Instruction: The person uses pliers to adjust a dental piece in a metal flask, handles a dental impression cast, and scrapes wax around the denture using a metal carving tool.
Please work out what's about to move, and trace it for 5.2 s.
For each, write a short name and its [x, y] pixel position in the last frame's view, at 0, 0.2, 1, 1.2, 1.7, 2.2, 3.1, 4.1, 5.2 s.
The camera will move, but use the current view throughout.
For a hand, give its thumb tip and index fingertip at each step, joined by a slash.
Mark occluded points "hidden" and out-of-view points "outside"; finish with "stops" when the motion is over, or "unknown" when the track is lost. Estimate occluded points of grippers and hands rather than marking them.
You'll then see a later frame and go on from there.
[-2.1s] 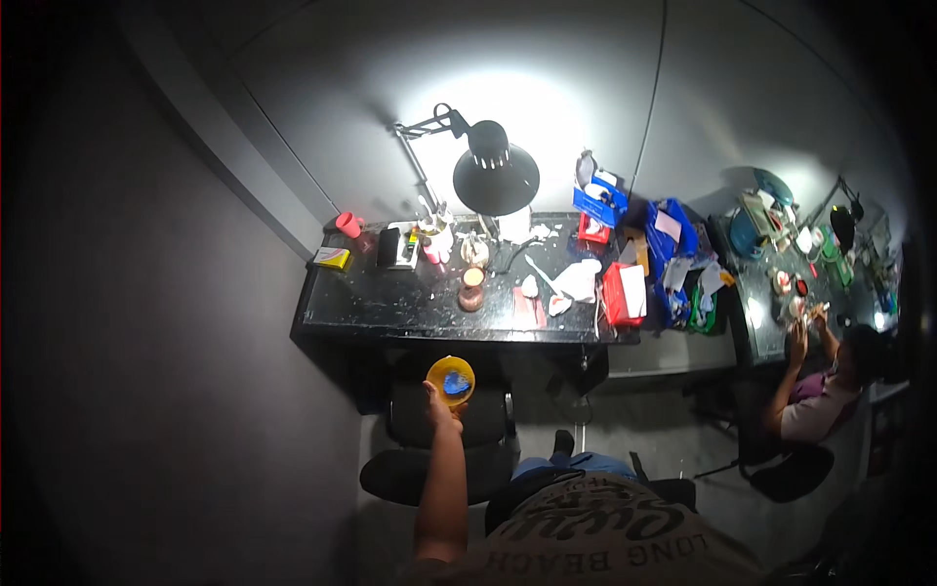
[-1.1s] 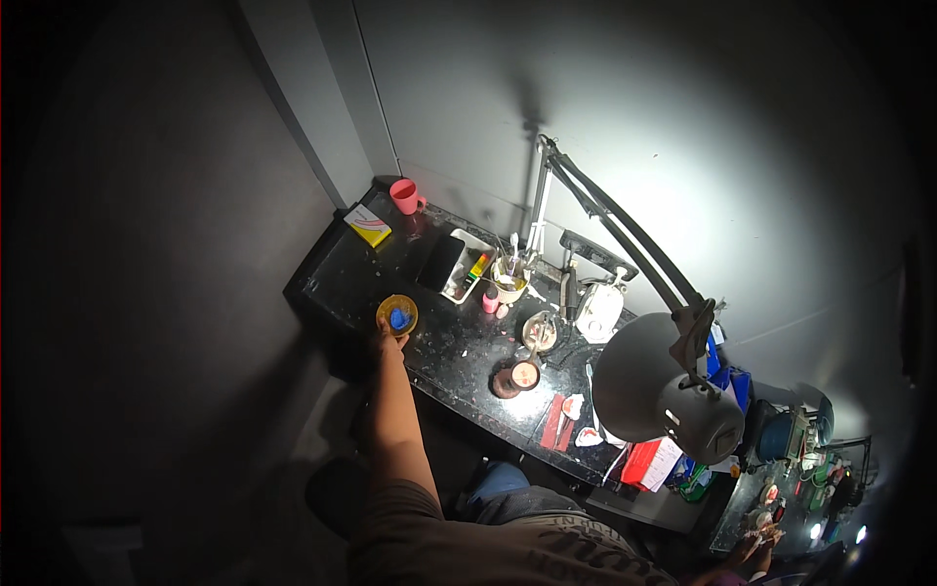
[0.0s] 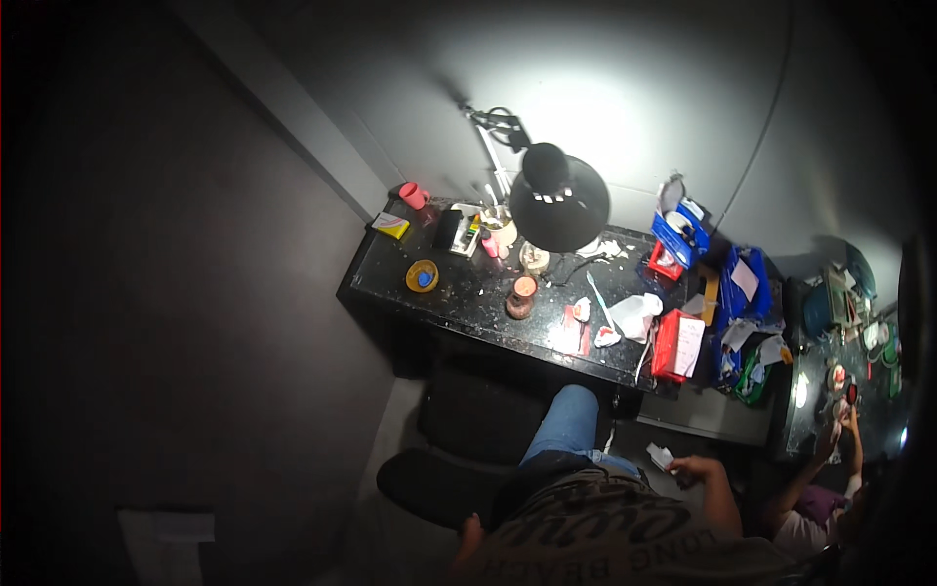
square metal flask with denture: [662, 459] [639, 444] [521, 393] [499, 380] [448, 329] [472, 330] [472, 316] [457, 351] [457, 359]
metal pliers: [646, 347] [646, 347] [646, 347] [646, 347] [646, 347] [646, 347] [650, 369] [485, 391] [492, 389]
left hand: [472, 503]/[470, 518] [462, 500]/[453, 510] [508, 366]/[520, 380] [481, 346]/[508, 358] [422, 293]/[472, 299] [443, 309]/[478, 295] [444, 298]/[476, 282] [431, 343]/[458, 313] [434, 346]/[467, 322]
right hand: [669, 463]/[665, 469] [652, 457]/[645, 457] [544, 423]/[548, 404] [510, 412]/[525, 400] [480, 403]/[490, 397] [550, 398]/[557, 389] [648, 398]/[671, 389] [499, 404]/[495, 396] [506, 405]/[501, 397]

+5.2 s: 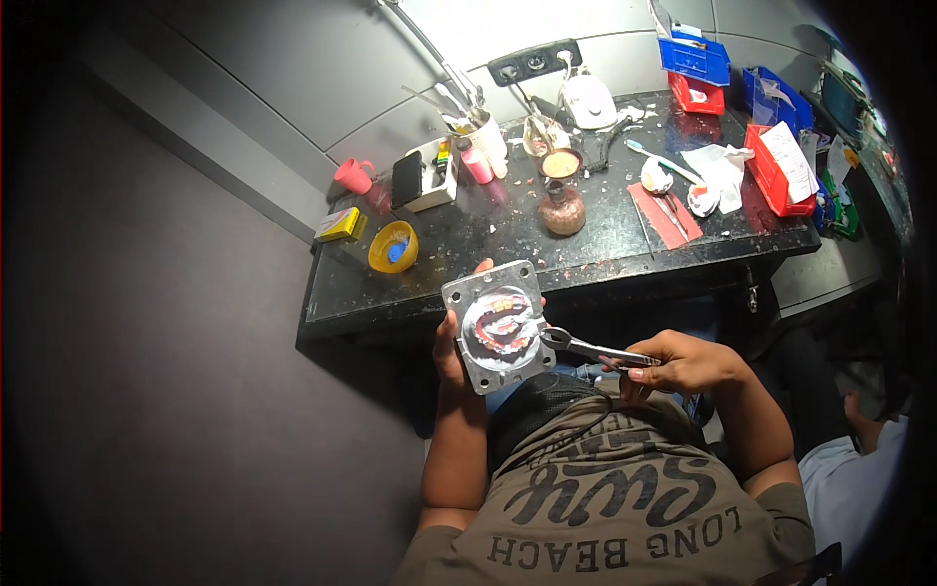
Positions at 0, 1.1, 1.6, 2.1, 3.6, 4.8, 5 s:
square metal flask with denture: [501, 327] [518, 346] [518, 347] [528, 347] [546, 362] [546, 346] [543, 348]
metal pliers: [593, 353] [595, 368] [598, 365] [599, 362] [614, 374] [606, 320] [604, 349]
left hand: [444, 310]/[490, 257] [462, 309]/[525, 274] [478, 340]/[519, 280] [501, 337]/[528, 285] [560, 343]/[572, 320] [492, 294]/[564, 297] [479, 297]/[565, 299]
right hand: [626, 376]/[605, 371] [635, 381]/[612, 390] [637, 370]/[620, 390] [635, 376]/[628, 392] [647, 388]/[637, 380] [626, 355]/[612, 337] [619, 384]/[611, 362]

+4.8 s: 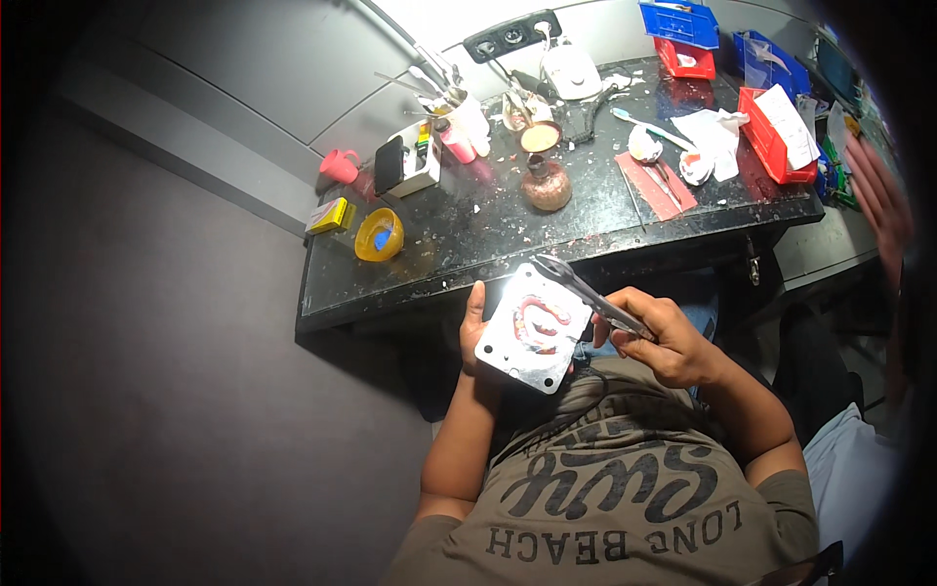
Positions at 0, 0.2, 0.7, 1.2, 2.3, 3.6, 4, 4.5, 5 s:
square metal flask with denture: [536, 327] [533, 329] [533, 341] [542, 344] [523, 310] hidden [516, 318] [518, 323] [521, 324]
metal pliers: [593, 299] [591, 330] [563, 381] [546, 392] [593, 347] [589, 339] [584, 349] stops
left hand: [477, 276]/[553, 275] [464, 280]/[553, 278] [474, 283]/[582, 301] [482, 285]/[572, 311] [459, 293]/[529, 266] unknown
right hand: [617, 335]/[601, 317] [609, 366]/[600, 343] [613, 399]/[566, 355] [600, 403]/[557, 345] [616, 370]/[598, 375] [610, 363]/[598, 374] [611, 370]/[600, 382] stops

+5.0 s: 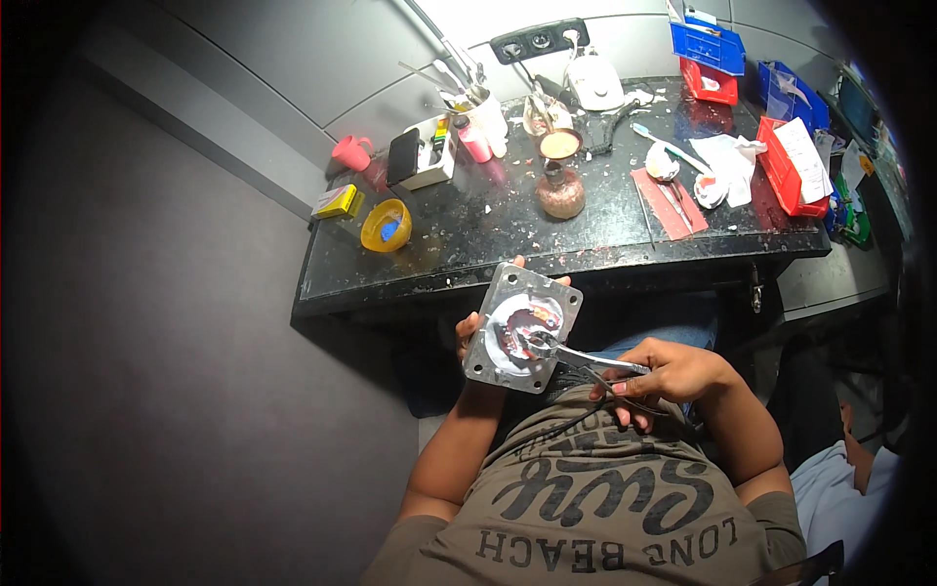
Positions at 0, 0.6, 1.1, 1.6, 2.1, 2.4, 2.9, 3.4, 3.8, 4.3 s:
left hand: [470, 312]/[522, 254] [471, 306]/[527, 253] [466, 297]/[528, 255] [458, 294]/[514, 249] [462, 298]/[525, 254] stops

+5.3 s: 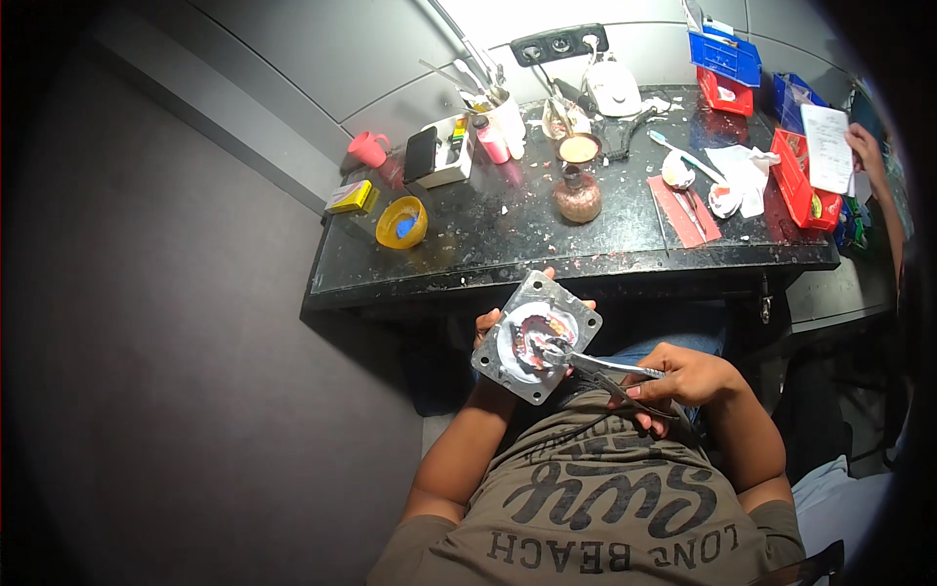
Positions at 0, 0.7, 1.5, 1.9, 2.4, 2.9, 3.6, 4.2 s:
square metal flask with denture: [536, 337] [535, 336] [529, 344] [531, 343] [523, 341] stops
metal pliers: [597, 369] [601, 354] [600, 361] [602, 357] [594, 354] [597, 348] [604, 341] [655, 259]
left hand: [486, 302]/[546, 261] [483, 304]/[541, 264] [491, 308]/[554, 279] [494, 309]/[555, 280] [485, 301]/[540, 272] [483, 302]/[535, 273] [475, 303]/[524, 269] [478, 305]/[528, 272]
right hand: [630, 390]/[616, 403] [627, 378]/[611, 392] [633, 383]/[620, 398] [629, 381]/[624, 399] [617, 377]/[615, 396] [616, 368]/[616, 389] [627, 365]/[623, 380] [663, 283]/[680, 272]

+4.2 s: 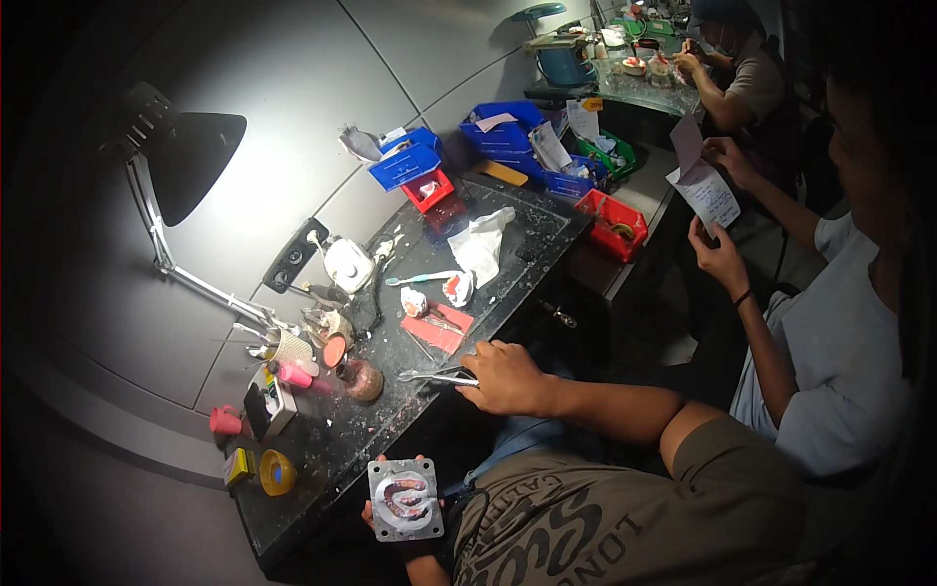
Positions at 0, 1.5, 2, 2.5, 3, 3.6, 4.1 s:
metal pliers: [444, 377] [425, 371] stops
green dental impression: [622, 231] hidden hidden [573, 122] [413, 239] [403, 542] [417, 544]
left hand: [357, 500]/[376, 452] [350, 497]/[371, 459] [358, 490]/[383, 451] [365, 488]/[388, 449] [366, 496]/[385, 454] [366, 496]/[393, 463] [366, 497]/[410, 458]
right hand: [460, 388]/[471, 366] [623, 170]/[626, 181] [598, 186]/[600, 183] [593, 149]/[587, 145] [451, 262]/[449, 237] [350, 490]/[373, 509] [349, 506]/[380, 520]

